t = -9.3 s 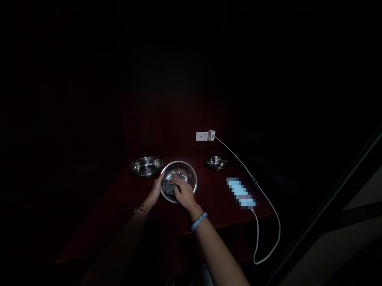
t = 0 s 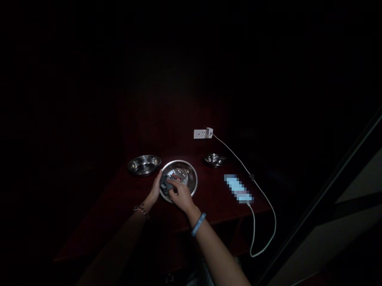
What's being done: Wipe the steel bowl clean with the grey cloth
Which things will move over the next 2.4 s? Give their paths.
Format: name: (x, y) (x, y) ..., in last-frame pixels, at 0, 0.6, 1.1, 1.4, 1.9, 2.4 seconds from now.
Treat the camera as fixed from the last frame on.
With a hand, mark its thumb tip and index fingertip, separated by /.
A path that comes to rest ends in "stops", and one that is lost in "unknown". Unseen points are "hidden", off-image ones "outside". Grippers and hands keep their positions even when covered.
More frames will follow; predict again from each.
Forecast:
grey cloth: (167, 185) (168, 190) (167, 191) stops
right hand: (170, 188)/(164, 179) (175, 187)/(170, 186) (174, 188)/(170, 186) (174, 189)/(170, 186) (173, 190)/(169, 188) (172, 191)/(169, 189)

